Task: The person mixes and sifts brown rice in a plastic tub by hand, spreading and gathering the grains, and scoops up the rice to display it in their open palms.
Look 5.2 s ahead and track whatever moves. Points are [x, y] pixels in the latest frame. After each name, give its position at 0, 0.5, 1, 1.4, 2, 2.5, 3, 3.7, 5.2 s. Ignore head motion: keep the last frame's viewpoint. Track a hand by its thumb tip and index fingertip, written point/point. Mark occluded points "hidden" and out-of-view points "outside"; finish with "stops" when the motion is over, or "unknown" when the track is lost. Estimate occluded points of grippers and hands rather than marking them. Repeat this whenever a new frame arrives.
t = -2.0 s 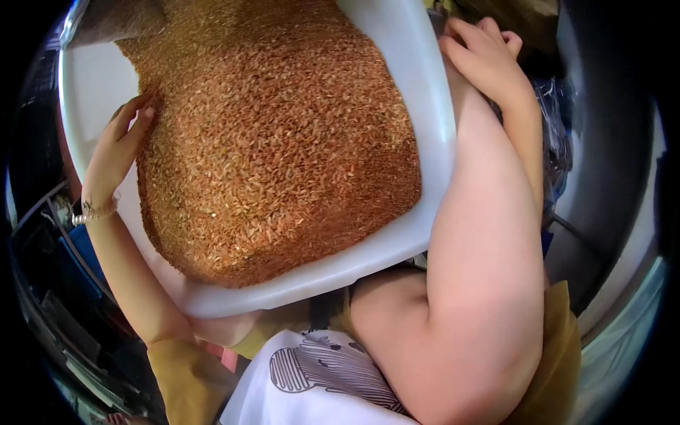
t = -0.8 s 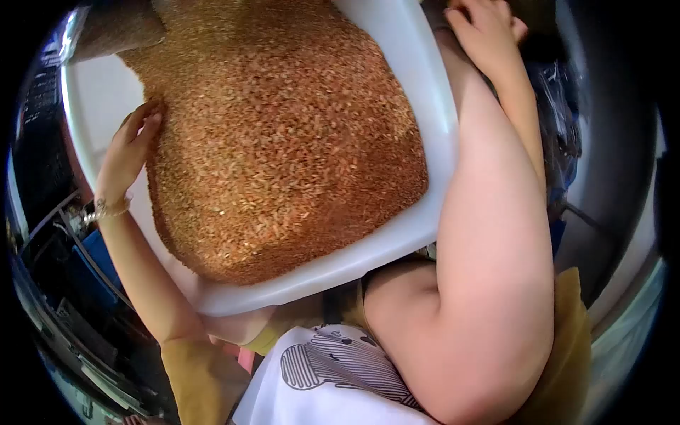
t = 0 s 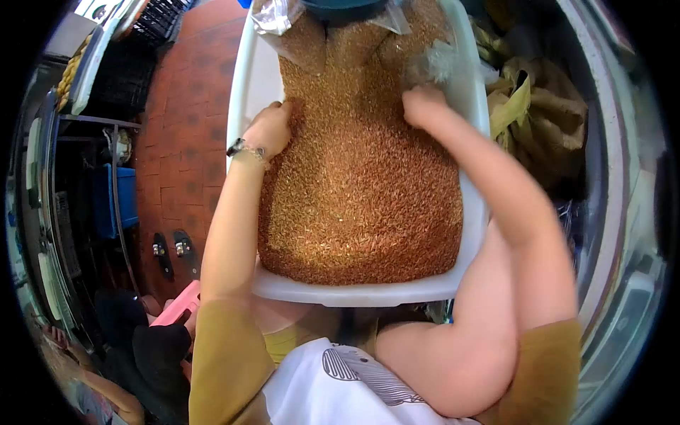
brown rice: [359, 181] [366, 181] [366, 186] [355, 185] [331, 198] [339, 187] [339, 187] [326, 182] [352, 163]
left hand: [276, 127]/[288, 106] [301, 78]/[287, 87] [336, 74]/[327, 83] [327, 84]/[315, 89] [312, 185]/[331, 193] [273, 183]/[272, 185] [250, 139]/[262, 131] [239, 134]/[254, 127] [283, 143]/[287, 136]
right hand: [415, 111]/[413, 107] [402, 96]/[411, 102] [386, 77]/[377, 88] [377, 85]/[362, 95] [381, 204]/[356, 209] [424, 255]/[420, 242] [343, 314]/[319, 307] [305, 255]/[277, 230] [313, 214]/[304, 206]

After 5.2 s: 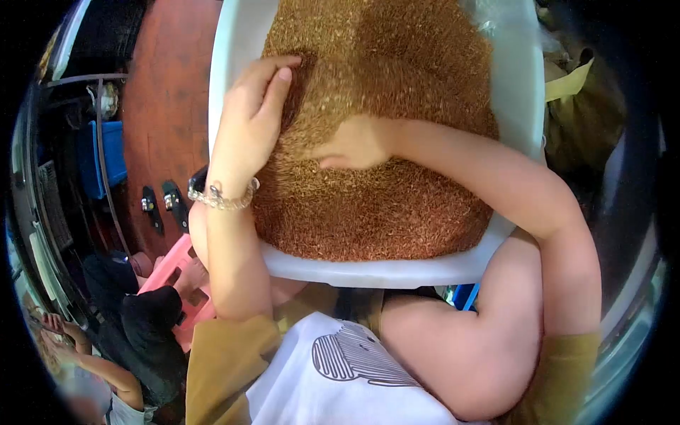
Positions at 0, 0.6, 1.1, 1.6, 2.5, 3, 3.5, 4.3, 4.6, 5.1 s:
brown rice: [377, 106] [385, 116] [386, 162] [395, 157] [401, 143] [403, 126] [383, 159] [383, 167] [389, 170] [376, 175]
left hand: [286, 71]/[293, 63] [453, 260]/[474, 246] [429, 153]/[465, 131] [377, 81]/[404, 52] [388, 50]/[392, 28] [385, 50]/[360, 42] [376, 48]/[357, 34] [370, 109]/[354, 64] [367, 139]/[363, 100] [333, 137]/[306, 95]
right hand: [320, 169]/[309, 157] [345, 17]/[325, 21] [371, 4]/[343, 12] [373, 50]/[358, 48] [316, 233]/[292, 230] [312, 177]/[289, 169] [329, 116]/[311, 106] [395, 89]/[378, 55] [379, 84]/[383, 71] [382, 136]/[380, 91]

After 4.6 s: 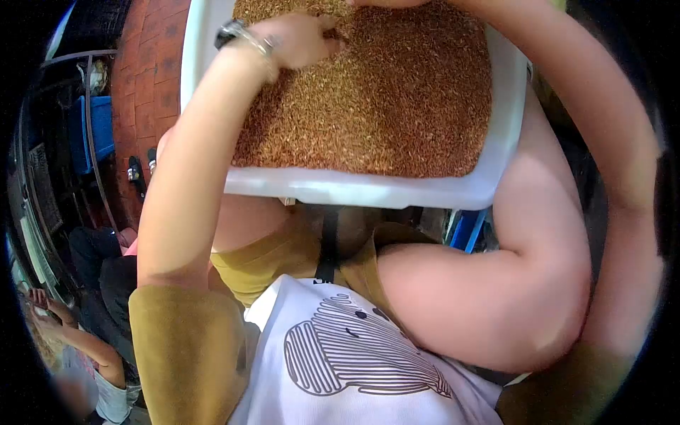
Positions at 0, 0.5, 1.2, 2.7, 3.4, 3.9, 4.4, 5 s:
brown rice: [367, 90] [352, 98] [331, 87] [358, 29] [361, 25] [356, 33] stops
left hand: [338, 48]/[336, 20] [305, 50]/[280, 18] [252, 37]/[270, 34] [300, 58]/[255, 37] [309, 40]/[318, 42] outside [321, 78]/[307, 65] [324, 54]/[325, 63]
right hand: [351, 4]/outside [354, 46]/[350, 6] [384, 45]/[374, 41] [431, 59]/[442, 55] [377, 46]/[376, 45] outside [353, 71]/[371, 66] [357, 59]/[359, 70]

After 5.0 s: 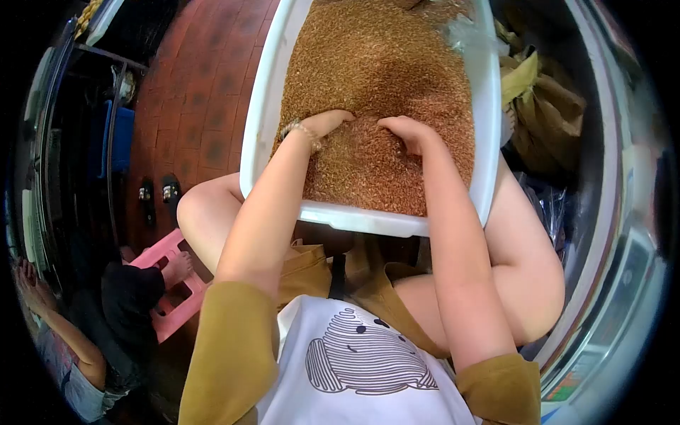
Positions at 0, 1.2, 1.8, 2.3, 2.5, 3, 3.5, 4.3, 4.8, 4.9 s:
brown rice: [377, 101] [348, 91] [347, 94] [358, 80] [368, 85] [369, 88] [381, 91] [382, 85] [371, 80] [371, 79]
left hand: [353, 117]/[350, 125] [342, 89]/[361, 87] [389, 113]/[392, 99] [385, 172]/[392, 146] [384, 176]/[392, 153] [374, 191]/[381, 170] [377, 175]/[372, 171] [364, 114]/[350, 108] [374, 168]/[367, 160] [380, 169]/[375, 160]
right hand: [376, 124]/[375, 133] [402, 78]/[392, 83] [422, 69]/[401, 66] [401, 51]/[381, 56] [406, 72]/[403, 80] [383, 119]/[391, 131] [372, 134]/[383, 143] [389, 129]/[398, 140] [408, 65]/[410, 66] [415, 74]/[416, 75]

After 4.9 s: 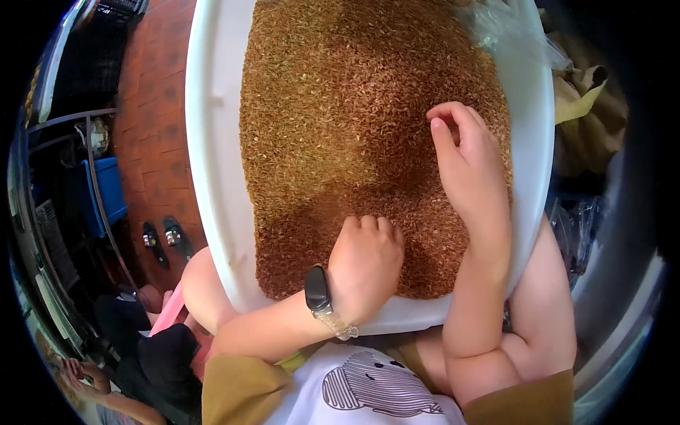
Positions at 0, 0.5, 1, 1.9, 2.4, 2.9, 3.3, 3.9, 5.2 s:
brown rice: [367, 138] [375, 142] [355, 155] [355, 155] [355, 155] [355, 155] [355, 155] [355, 155] [413, 184]
left hand: [393, 261]/[386, 246] [412, 280]/[428, 259] [405, 260]/[398, 256] [394, 261]/[395, 254] [392, 264]/[393, 260] [387, 265]/[387, 257] [386, 261]/[385, 248] [396, 264]/[398, 257] [449, 180]/[477, 148]
right hand: [438, 120]/[438, 114] [448, 113]/[446, 115] [392, 128]/[397, 117] [366, 126]/[371, 119] [371, 126]/[373, 122] [397, 90]/[403, 88] outside [457, 93]/[455, 88] [593, 165]/[592, 152]

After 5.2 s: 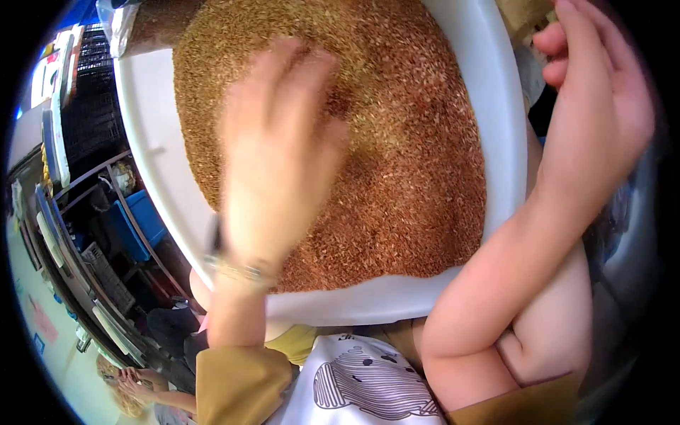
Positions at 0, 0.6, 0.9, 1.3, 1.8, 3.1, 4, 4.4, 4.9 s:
brown rice: [361, 143] [332, 130] [339, 136] [347, 167] [347, 167] [347, 167] [322, 154] [293, 159] [304, 196]
left hand: [328, 132]/[339, 77] [418, 274]/[424, 264] [362, 247]/[366, 233] [265, 280]/[252, 251] [303, 332]/[295, 322] [280, 351]/[262, 335] [273, 245]/[295, 222] [166, 191]/[184, 142] [236, 282]/[240, 255]
right hand: [572, 22]/[560, 1] [546, 36]/[528, 13] [515, 40]/[501, 23] [403, 128]/[414, 125] [375, 210]/[390, 202] [418, 342]/[397, 315] [349, 220]/[331, 203] [303, 97]/[273, 79] [420, 228]/[417, 206]

